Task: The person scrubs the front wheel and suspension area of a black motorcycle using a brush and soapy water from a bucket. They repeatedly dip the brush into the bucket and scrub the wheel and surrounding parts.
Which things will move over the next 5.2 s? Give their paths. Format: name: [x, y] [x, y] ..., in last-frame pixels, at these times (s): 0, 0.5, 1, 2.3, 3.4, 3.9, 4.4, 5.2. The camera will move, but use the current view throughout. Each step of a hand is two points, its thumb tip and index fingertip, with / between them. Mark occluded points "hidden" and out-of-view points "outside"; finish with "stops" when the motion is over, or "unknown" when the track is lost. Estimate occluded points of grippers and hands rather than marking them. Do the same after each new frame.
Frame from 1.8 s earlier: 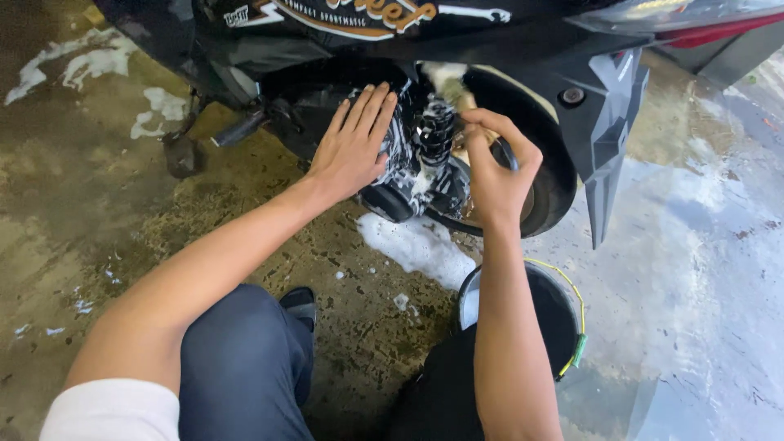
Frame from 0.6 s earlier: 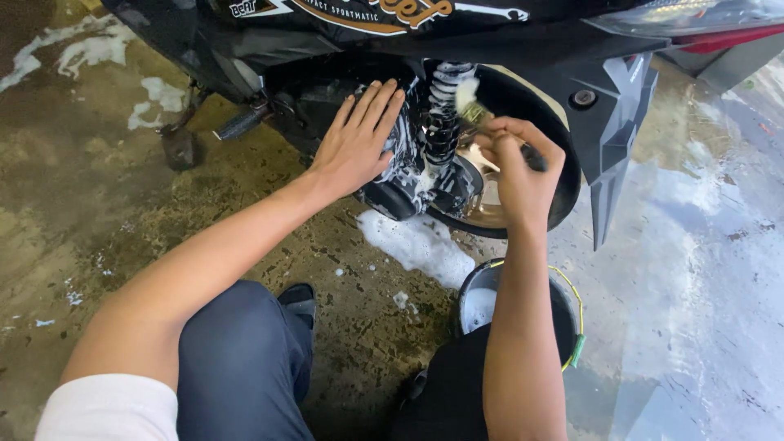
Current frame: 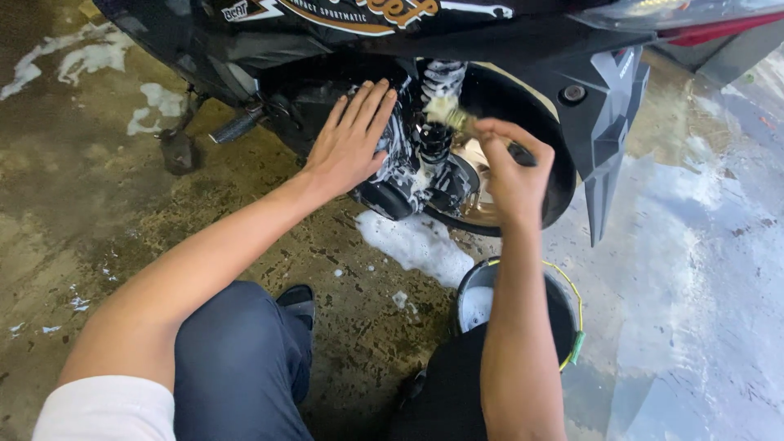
paintbrush with black handle and pale bristles: [475, 127] [483, 125] [477, 128] [490, 124] [473, 124] [491, 122] [473, 120] [476, 119]
right hand: [490, 135]/[482, 124] [486, 136]/[479, 122] [482, 140]/[476, 123] [491, 140]/[482, 126] [481, 141]/[470, 124] [492, 135]/[477, 125] [483, 141]/[470, 126] [476, 134]/[465, 119]

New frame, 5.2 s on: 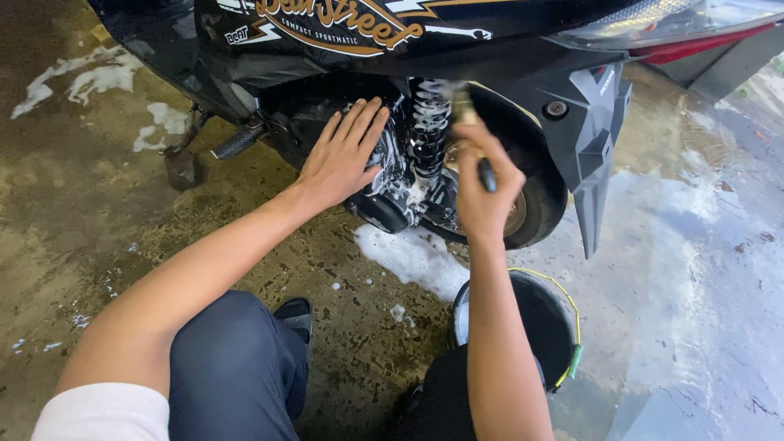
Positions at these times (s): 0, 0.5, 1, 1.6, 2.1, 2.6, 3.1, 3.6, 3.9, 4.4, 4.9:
paintbrush with black handle and pale bristles: [469, 130] [457, 129] [464, 128] [454, 126] [447, 129] [458, 129] [464, 132] [463, 134] [457, 130] stops
right hand: [470, 144]/[458, 130] [462, 145]/[449, 131] [467, 142]/[455, 127] [458, 144]/[444, 127] [450, 146]/[437, 134] [457, 147]/[443, 131] [464, 148]/[449, 137] [466, 152]/[452, 138] [459, 148]/[445, 132] [455, 148]/[439, 133] [452, 147]/[437, 132]

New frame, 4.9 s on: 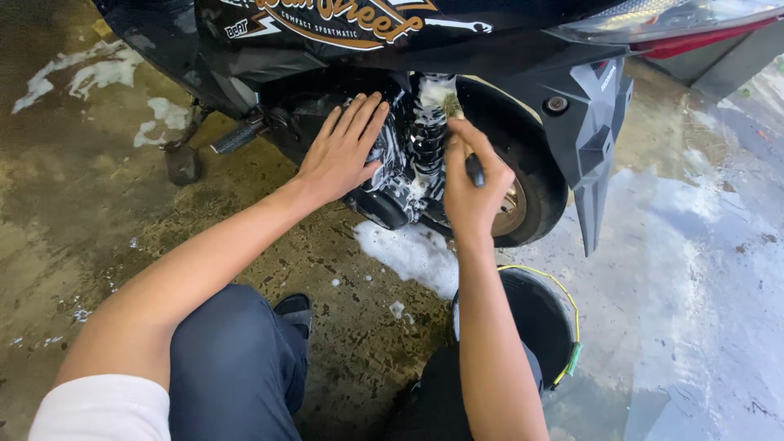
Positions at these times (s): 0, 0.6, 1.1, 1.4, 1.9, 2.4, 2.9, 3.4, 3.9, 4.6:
paintbrush with black handle and pale bristles: [458, 126] [460, 125] [473, 132] [453, 133] [463, 129] [454, 135] [461, 128] [457, 133] [453, 139] [460, 146]
right hand: [454, 144]/[440, 129] [455, 142]/[440, 127] [477, 147]/[461, 134] [455, 149]/[440, 136] [467, 149]/[452, 134] [461, 149]/[447, 135] [459, 149]/[443, 134] [457, 149]/[445, 136] [452, 154]/[438, 141] [461, 158]/[450, 147]

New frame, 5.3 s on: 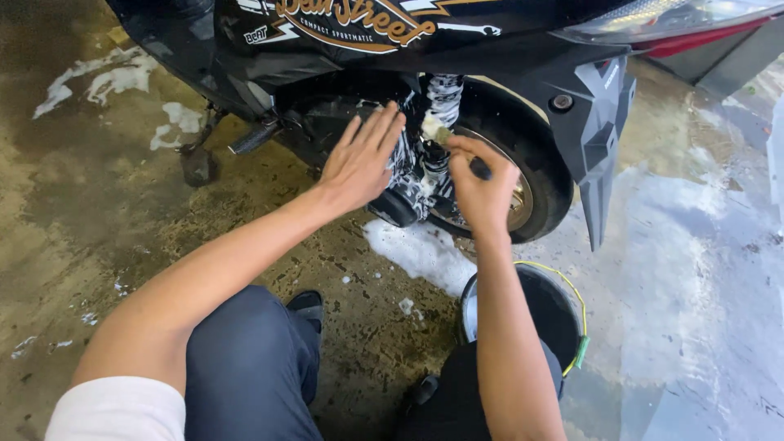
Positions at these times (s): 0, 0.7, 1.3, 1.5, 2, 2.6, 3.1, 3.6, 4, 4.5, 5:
paintbrush with black handle and pale bristles: [454, 146] [522, 246] [510, 293] [498, 299] [529, 274] [556, 247] [502, 166] [480, 132] [458, 132] [465, 136] [464, 132]
left hand: [385, 169]/[401, 117] [468, 249]/[492, 216] [467, 277]/[502, 260] [470, 275]/[502, 258] [470, 256]/[502, 231] [459, 234]/[487, 210] [423, 191]/[451, 153] [380, 163]/[395, 121] [388, 158]/[389, 102] [391, 161]/[392, 106] [393, 162]/[391, 105]
right hand: [457, 157]/[444, 145] [527, 238]/[527, 243] [510, 293]/[510, 289] [492, 298]/[505, 296] [526, 269]/[533, 273] [560, 239]/[554, 235] [509, 169]/[506, 163] [490, 145]/[487, 130] [459, 147]/[454, 132] [465, 153]/[461, 138] [465, 149]/[462, 134]

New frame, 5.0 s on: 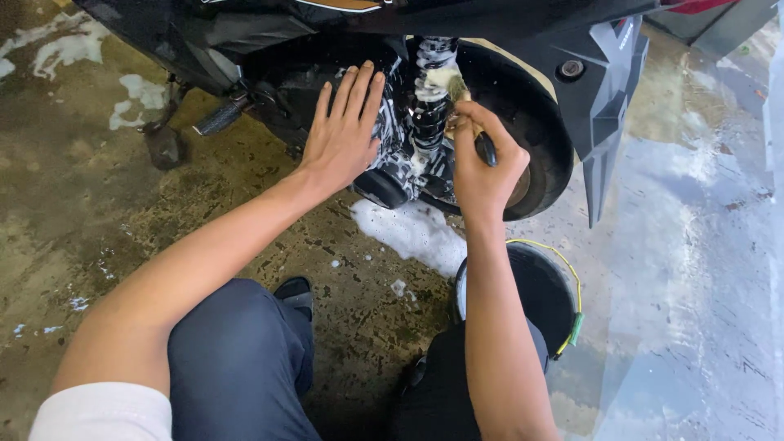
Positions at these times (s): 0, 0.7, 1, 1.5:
paintbrush with black handle and pale bristles: [464, 108] [442, 117] [460, 110] [465, 106]
right hand: [465, 127]/[461, 110] [447, 131]/[441, 115] [458, 131]/[456, 110] [475, 128]/[469, 107]

